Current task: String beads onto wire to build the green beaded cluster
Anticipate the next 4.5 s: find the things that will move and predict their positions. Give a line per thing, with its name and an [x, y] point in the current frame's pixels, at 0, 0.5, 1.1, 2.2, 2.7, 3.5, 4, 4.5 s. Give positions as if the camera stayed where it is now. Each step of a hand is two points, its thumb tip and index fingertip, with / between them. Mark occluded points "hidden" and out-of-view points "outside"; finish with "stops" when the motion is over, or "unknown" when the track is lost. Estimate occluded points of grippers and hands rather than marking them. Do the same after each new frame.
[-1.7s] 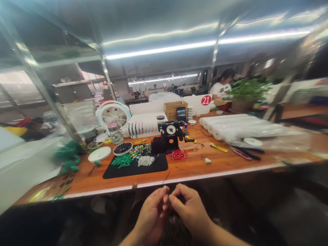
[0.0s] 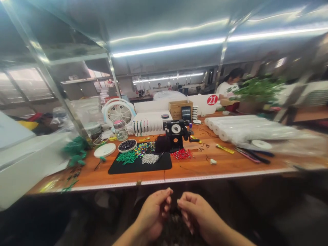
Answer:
thin dark beading wire: [169, 189] [172, 195] [173, 204] [170, 205] [171, 201] [197, 145] [195, 143] [187, 175]
left hand: [171, 191]/[171, 198] [173, 197]/[175, 201] [175, 205]/[170, 220] [173, 209]/[169, 222] [180, 211]/[175, 223] [193, 149]/[195, 151] [191, 143]/[190, 146] [180, 180]/[175, 180]
right hand: [175, 199]/[182, 210] [177, 205]/[183, 215] [174, 211]/[180, 221] [168, 213]/[177, 223] [171, 205]/[176, 211] [200, 194]/[208, 204] [197, 193]/[205, 203] [181, 181]/[185, 190]

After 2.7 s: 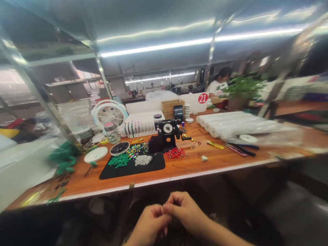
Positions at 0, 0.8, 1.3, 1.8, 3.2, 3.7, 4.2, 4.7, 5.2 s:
thin dark beading wire: [165, 202] [190, 144] [187, 142] [178, 175] [167, 181] [167, 182] [171, 171] [163, 175] [171, 171]
left hand: [174, 212]/[169, 224] [186, 147]/[188, 150] [183, 143]/[182, 145] [172, 181]/[167, 181] [171, 183]/[174, 188] [171, 186]/[174, 190] [165, 184]/[165, 186] [161, 180]/[162, 183] [169, 172]/[170, 174]
right hand: [165, 206]/[170, 212] [192, 192]/[200, 202] [190, 192]/[198, 201] [172, 182]/[177, 190] [168, 178]/[169, 186] [168, 180]/[169, 189] [184, 169]/[184, 167] [186, 164]/[185, 167] [173, 190]/[172, 195]

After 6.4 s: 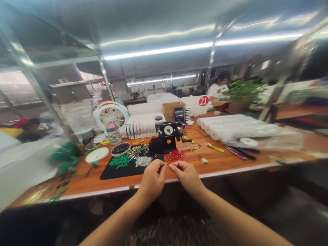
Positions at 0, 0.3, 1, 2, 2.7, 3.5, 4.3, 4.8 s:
thin dark beading wire: [167, 165] [166, 163] [162, 164] [158, 165] [156, 161] [154, 161] [154, 159] [158, 155]
left hand: [166, 166]/[169, 171] [168, 165]/[169, 170] [163, 162]/[161, 165] [158, 161]/[156, 166] [156, 162]/[156, 166] [154, 161]/[154, 165] [154, 160]/[154, 164] [156, 161]/[161, 165]
right hand: [171, 165]/[170, 170] [172, 165]/[167, 169] [162, 166]/[164, 169] [158, 167]/[160, 171] [158, 161]/[160, 161] [157, 162]/[159, 163] [156, 161]/[159, 161] [157, 155]/[156, 157]

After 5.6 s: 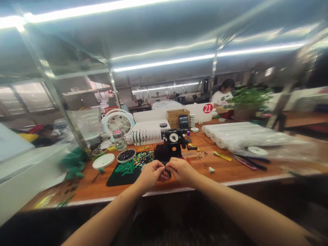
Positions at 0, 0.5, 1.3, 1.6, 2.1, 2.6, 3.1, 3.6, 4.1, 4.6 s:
thin dark beading wire: [165, 167] [170, 167] [170, 167] [170, 167] [171, 169] [173, 169] [171, 168] [172, 169] [172, 167] [169, 171]
left hand: [166, 167]/[165, 170] [172, 171]/[168, 166] [168, 166]/[168, 165] [171, 166]/[170, 164] [171, 169]/[169, 165] [172, 173]/[173, 174] [167, 170]/[170, 170] [172, 170]/[174, 173] [170, 170]/[173, 171] [167, 172]/[166, 175]
right hand: [168, 167]/[167, 172] [170, 167]/[168, 170] [172, 169]/[169, 172] [171, 170]/[170, 174] [172, 173]/[171, 179] [174, 167]/[175, 170] [174, 167]/[174, 170] [172, 168]/[173, 171] [173, 166]/[174, 169] [173, 169]/[171, 174]

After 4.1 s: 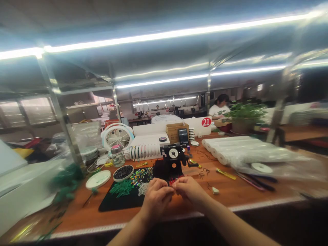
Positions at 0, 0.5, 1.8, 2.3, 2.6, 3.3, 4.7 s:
left hand: [171, 191]/[175, 192] [168, 193]/[168, 198] [168, 188]/[172, 194] [175, 181]/[172, 189] [171, 184]/[169, 184] [171, 194]/[176, 186] [173, 195]/[174, 202]
right hand: [174, 186]/[175, 190] [174, 190]/[173, 195] [178, 194]/[175, 198] [175, 190]/[175, 197] [175, 191]/[176, 196] [177, 191]/[176, 197] [178, 196]/[170, 198]

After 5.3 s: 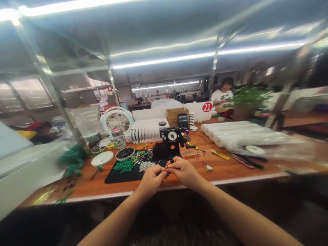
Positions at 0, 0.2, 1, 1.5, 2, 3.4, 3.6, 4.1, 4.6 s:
thin dark beading wire: [166, 169] [167, 170] [169, 167] [170, 168] [175, 166] [169, 223] [170, 216] [164, 192] [160, 209]
left hand: [168, 172]/[169, 177] [167, 172]/[169, 178] [168, 171]/[174, 172] [170, 171]/[170, 172] [175, 167]/[172, 170] [171, 229]/[165, 234] [172, 222]/[168, 229] [164, 197]/[162, 195] [163, 194]/[161, 198]
right hand: [168, 168]/[165, 172] [170, 169]/[167, 173] [169, 166]/[168, 168] [173, 166]/[172, 173] [182, 155]/[182, 161] [169, 212]/[170, 218] [169, 202]/[170, 210] [165, 189]/[164, 195] [156, 229]/[163, 230]

